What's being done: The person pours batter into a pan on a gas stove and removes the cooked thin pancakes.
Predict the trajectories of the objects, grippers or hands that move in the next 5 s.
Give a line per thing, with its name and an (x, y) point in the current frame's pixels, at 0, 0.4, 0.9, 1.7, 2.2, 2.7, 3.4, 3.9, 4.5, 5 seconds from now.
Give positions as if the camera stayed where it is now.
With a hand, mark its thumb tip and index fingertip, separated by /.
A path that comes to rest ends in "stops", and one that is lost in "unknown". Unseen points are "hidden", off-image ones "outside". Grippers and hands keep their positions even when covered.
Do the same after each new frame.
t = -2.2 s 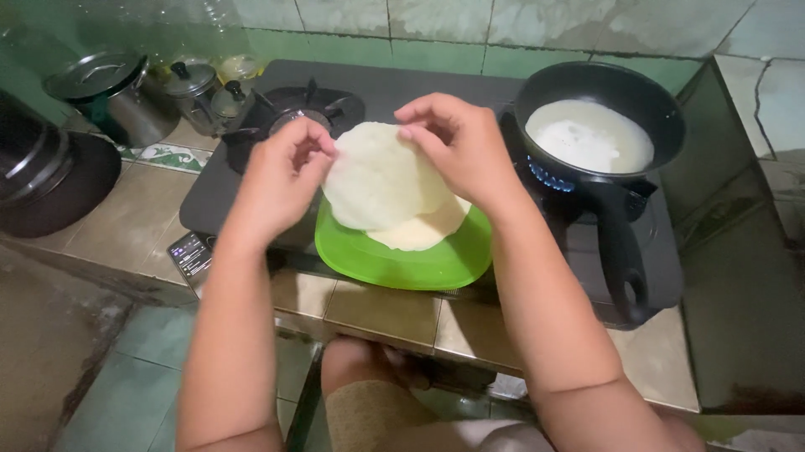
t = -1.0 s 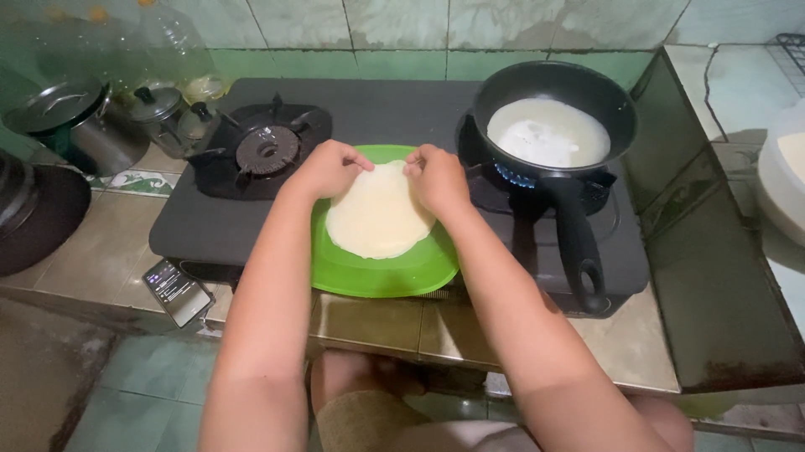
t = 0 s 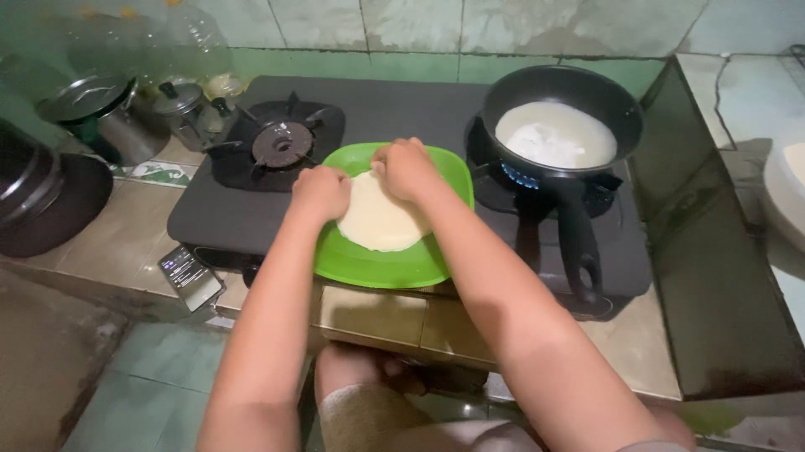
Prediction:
left hand: (345, 182)/(346, 181) (355, 183)/(356, 177) (353, 184)/(355, 184) (357, 175)/(356, 173) (340, 174)/(341, 165) (346, 164)/(352, 147) (772, 377)/(798, 383) (773, 186)/(739, 144) outside/(776, 116) outside/(775, 106)
right hand: (379, 164)/(378, 160) (371, 172)/(370, 170) (372, 167)/(365, 165) (367, 161)/(371, 161) (375, 167)/(377, 155) (340, 154)/(342, 138) outside outside outside outside

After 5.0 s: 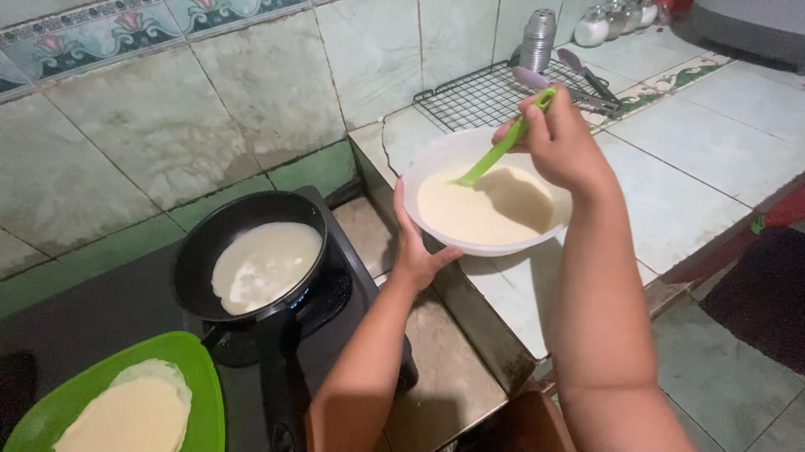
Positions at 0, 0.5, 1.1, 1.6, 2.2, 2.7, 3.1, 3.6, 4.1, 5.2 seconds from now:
green plastic ladle: (503, 143) (536, 173) (510, 166) (519, 157) (543, 173) (503, 165) (526, 160) (553, 173) (505, 165) (568, 171)
right hand: (528, 106)/(527, 106) (569, 94)/(564, 101) (541, 111)/(538, 119) (547, 110)/(552, 113) (572, 98)/(567, 111) (528, 122)/(533, 123) (552, 108)/(556, 117) (588, 98)/(584, 116) (531, 122)/(530, 117) (615, 97)/(607, 112)

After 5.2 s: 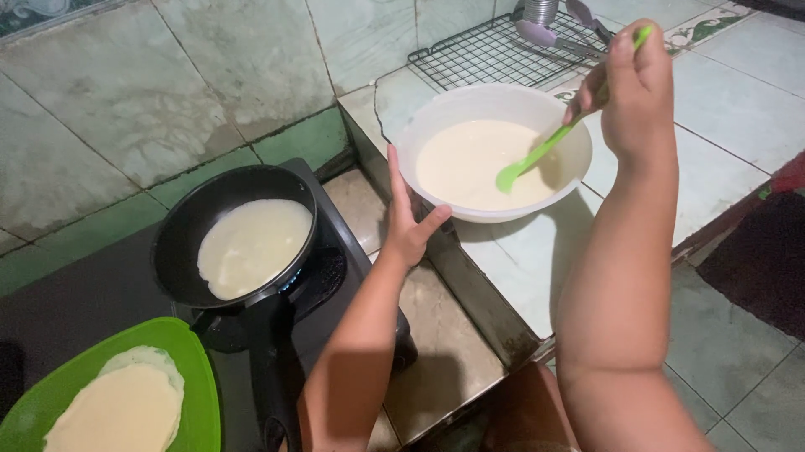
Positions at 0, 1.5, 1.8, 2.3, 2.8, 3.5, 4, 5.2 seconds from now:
green plastic ladle: (569, 123) (530, 129) (504, 120) (522, 96) (506, 109) (565, 102) (511, 104) (497, 111)
right hand: (624, 36)/(614, 55) (558, 51)/(555, 62) (530, 64)/(533, 60) (532, 51)/(537, 41) (514, 71)/(502, 77) (590, 35)/(584, 64) (486, 78)/(513, 85) (521, 78)/(517, 85)

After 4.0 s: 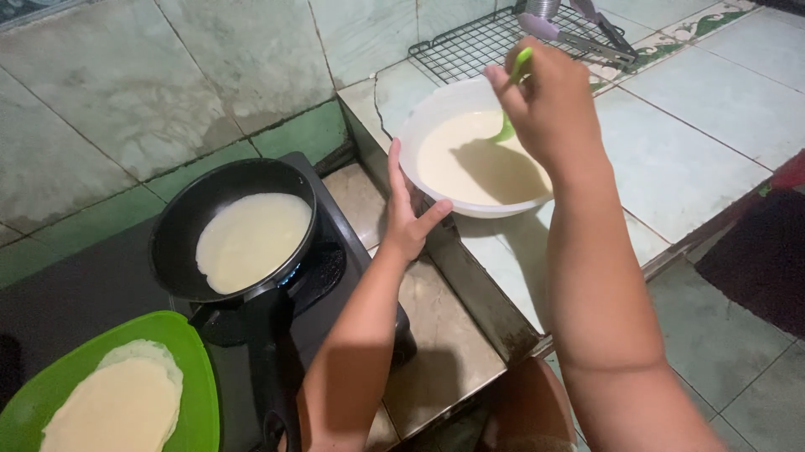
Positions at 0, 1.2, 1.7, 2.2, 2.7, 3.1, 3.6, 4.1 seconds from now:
green plastic ladle: (512, 98) (497, 105) (555, 112) (597, 91) (554, 75) (508, 84) (542, 77) (571, 71)
right hand: (486, 71)/(513, 78) (522, 70)/(518, 78) (621, 36)/(593, 40) (671, 23)/outside (619, 28)/(608, 21) (537, 67)/(555, 41) (570, 57)/(589, 29) (605, 45)/(631, 19)

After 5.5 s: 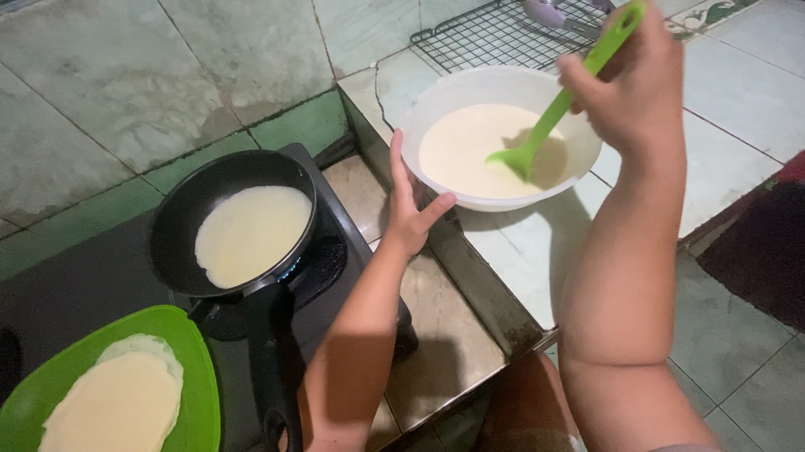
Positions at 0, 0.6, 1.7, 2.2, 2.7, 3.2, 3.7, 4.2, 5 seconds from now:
green plastic ladle: (566, 95) (514, 99) (560, 111) (512, 102) (550, 118) (572, 104) (534, 105) (572, 103) (568, 102)
left hand: (454, 197)/(396, 130) (456, 198)/(396, 131) (454, 200)/(396, 131) (451, 198)/(393, 130) (459, 199)/(395, 130) (456, 204)/(397, 135) (454, 205)/(394, 136) (440, 191)/(393, 130) (386, 128)/(398, 103)
right hand: (570, 59)/(608, 40) (520, 72)/(529, 82) (610, 16)/(584, 69) (552, 34)/(540, 63) (605, 18)/(587, 76) (619, 18)/(593, 70) (545, 53)/(541, 82) (601, 22)/(588, 86) (583, 25)/(572, 87)

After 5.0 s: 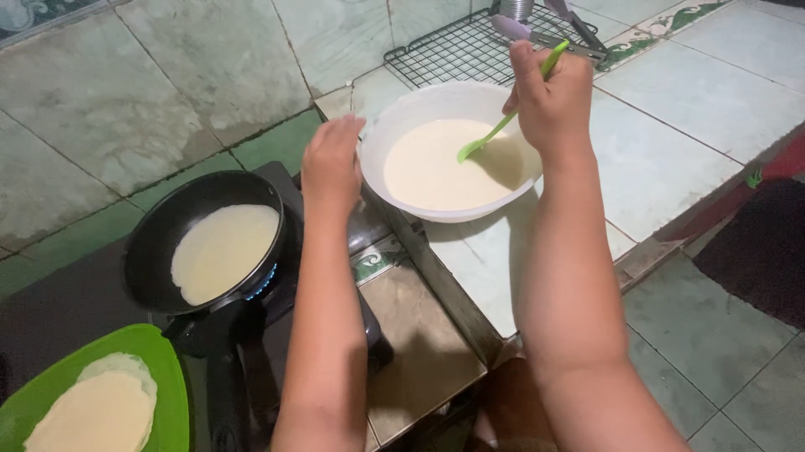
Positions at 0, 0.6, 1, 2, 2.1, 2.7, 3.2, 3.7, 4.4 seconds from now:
green plastic ladle: (513, 113) (494, 122) (479, 112) (516, 121) (535, 115) (469, 116) (480, 110) (534, 112) (465, 114)
left hand: (349, 145)/(359, 121) (363, 163)/(368, 126) (370, 162)/(369, 122) (363, 146)/(382, 131) stops
right hand: (515, 42)/(518, 98) (510, 39)/(501, 100) (473, 64)/(482, 100) (539, 31)/(529, 97) (568, 26)/(546, 85) (461, 78)/(469, 107) (490, 74)/(482, 102) (571, 33)/(556, 63) (474, 79)/(477, 87)

